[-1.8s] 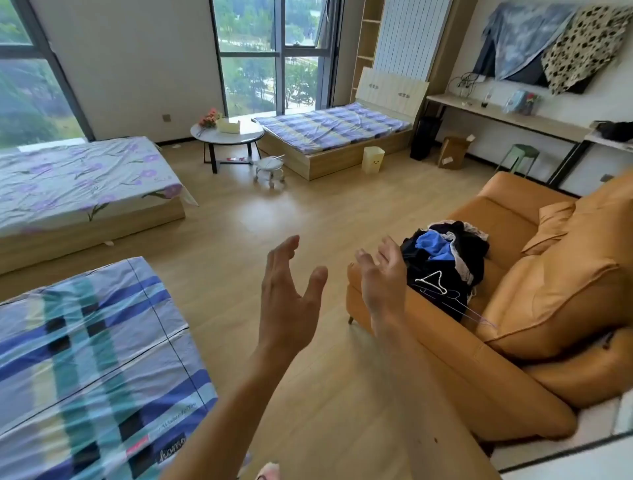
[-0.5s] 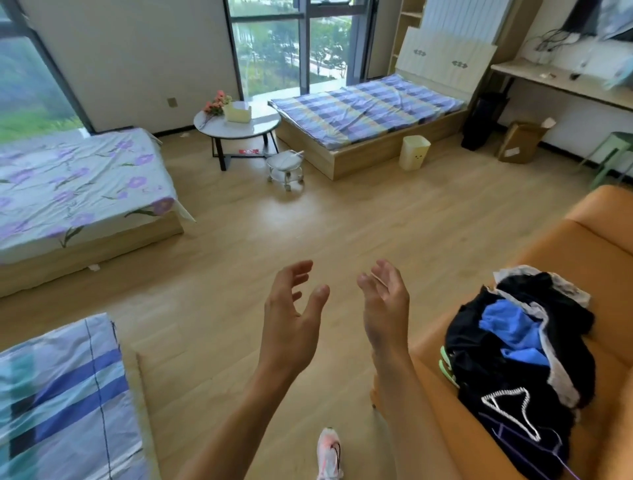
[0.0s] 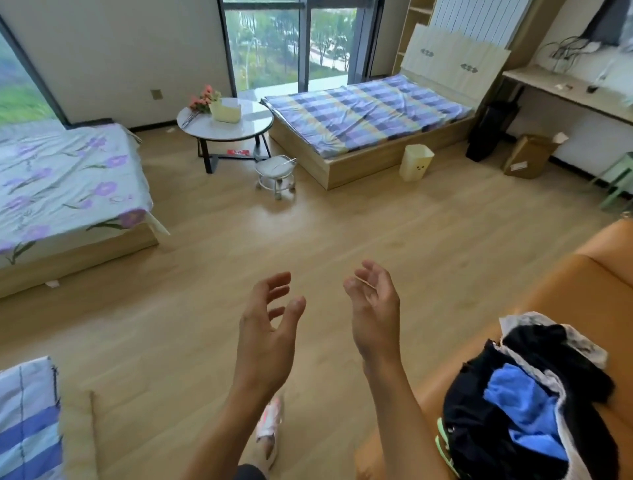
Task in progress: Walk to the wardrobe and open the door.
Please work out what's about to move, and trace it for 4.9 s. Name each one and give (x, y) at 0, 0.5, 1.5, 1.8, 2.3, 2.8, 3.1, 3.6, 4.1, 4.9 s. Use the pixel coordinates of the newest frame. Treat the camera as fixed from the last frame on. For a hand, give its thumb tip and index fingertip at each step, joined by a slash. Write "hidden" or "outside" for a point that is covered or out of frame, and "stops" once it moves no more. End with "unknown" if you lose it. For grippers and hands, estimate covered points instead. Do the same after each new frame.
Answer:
left hand: (298, 296)/(293, 273) (348, 156)/(349, 149) (486, 97)/(488, 97) (524, 80)/(526, 82) (585, 88)/(589, 86) outside outside outside outside outside
right hand: (348, 276)/(362, 259) (369, 172)/(383, 168) (501, 123)/(508, 123) (528, 108)/(536, 109) (591, 111)/(598, 113) outside outside outside outside outside

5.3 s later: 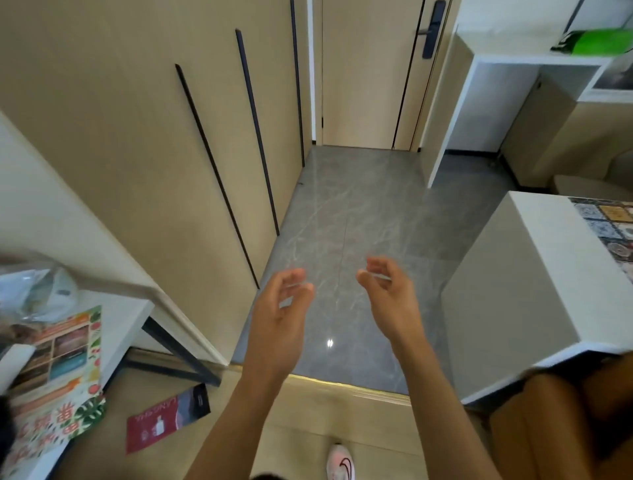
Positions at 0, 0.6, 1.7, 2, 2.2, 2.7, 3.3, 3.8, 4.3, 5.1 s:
light wood wardrobe door with long black handle: (276, 89) (276, 89) (276, 89) (276, 89) (221, 19) (237, 5) outside outside outside outside
left hand: (306, 283)/(309, 272) (328, 133)/(330, 132) (288, 44)/(285, 44) (265, 36)/(260, 37) (261, 34)/(254, 35) (270, 20)/(260, 20) outside outside outside outside
right hand: (359, 271)/(363, 260) (357, 148)/(361, 144) (295, 45)/(293, 42) (259, 34)/(252, 32) (250, 41)/(237, 33) (261, 42)/(254, 35) (325, 18)/(327, 26) (345, 23)/(345, 18) (346, 18)/(355, 8) (347, 18)/(357, 4)

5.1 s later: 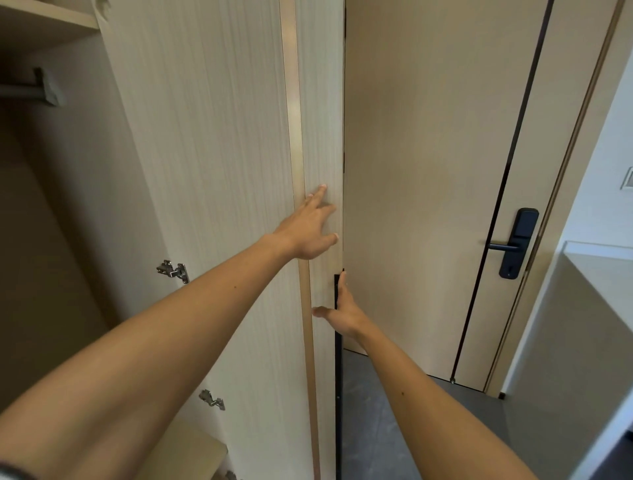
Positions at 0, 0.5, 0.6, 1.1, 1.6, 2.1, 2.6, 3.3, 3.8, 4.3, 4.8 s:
light wood wardrobe door with long black handle: (242, 208) (243, 216) outside stops
left hand: (336, 234)/(331, 202) (325, 238)/(318, 200) (302, 250)/(294, 209) outside outside outside unknown
right hand: (311, 308)/(345, 271) (294, 313)/(326, 284) (267, 326)/(298, 295) (12, 427)/(55, 368) outside outside outside unknown

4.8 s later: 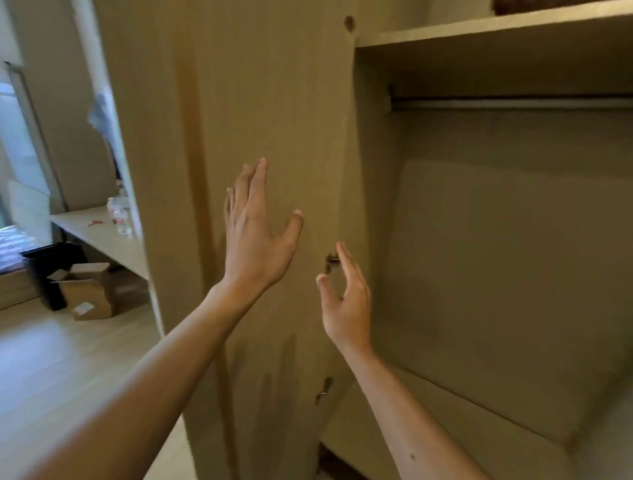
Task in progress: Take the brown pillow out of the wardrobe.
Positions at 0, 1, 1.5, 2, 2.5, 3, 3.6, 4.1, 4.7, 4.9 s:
brown leather pillow: (544, 6) (544, 6) outside outside outside outside outside outside outside outside
left hand: (295, 211)/(260, 163) outside outside outside outside outside outside outside outside outside
right hand: (318, 270)/(337, 243) outside outside outside outside outside outside outside outside outside

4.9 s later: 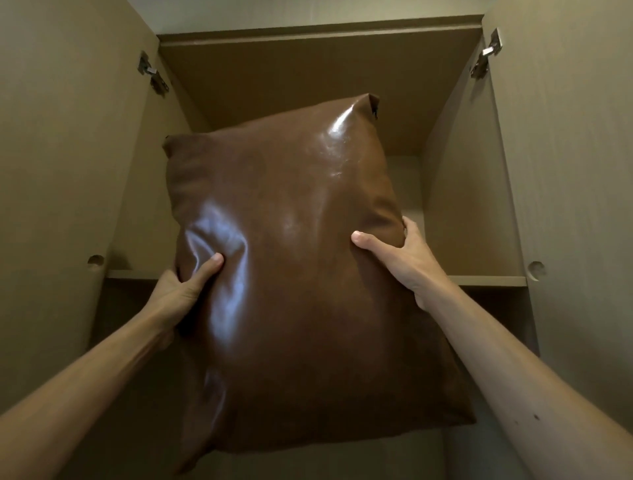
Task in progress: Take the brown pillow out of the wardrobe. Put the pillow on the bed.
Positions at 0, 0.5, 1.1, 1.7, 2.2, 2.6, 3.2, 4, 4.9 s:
brown leather pillow: (302, 282) (243, 310) hidden hidden hidden hidden hidden hidden hidden
left hand: (223, 258)/(203, 265) (123, 328)/(86, 281) unknown
right hand: (351, 231)/(396, 214) (334, 293)/(364, 258) unknown

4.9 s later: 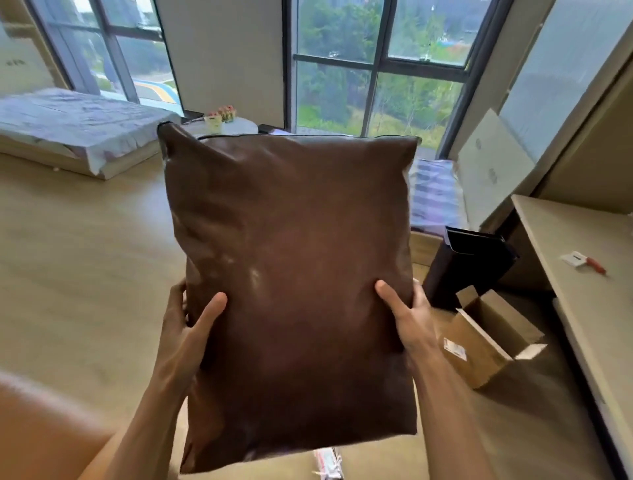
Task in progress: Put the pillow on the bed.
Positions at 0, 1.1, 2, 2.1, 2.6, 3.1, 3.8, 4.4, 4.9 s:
brown leather pillow: (299, 292) (158, 125) (107, 87) (96, 86) (61, 70) (21, 54) outside outside outside
left hand: (222, 295)/(206, 273) (110, 122)/(90, 133) (73, 78)/(51, 88) (63, 78)/(43, 86) (29, 63)/(15, 70) outside outside outside outside
right hand: (379, 282)/(388, 273) (199, 116)/(206, 120) (136, 80)/(141, 85) (126, 80)/(131, 86) (89, 64)/(96, 71) (48, 50)/(51, 51) outside/(10, 52) outside outside

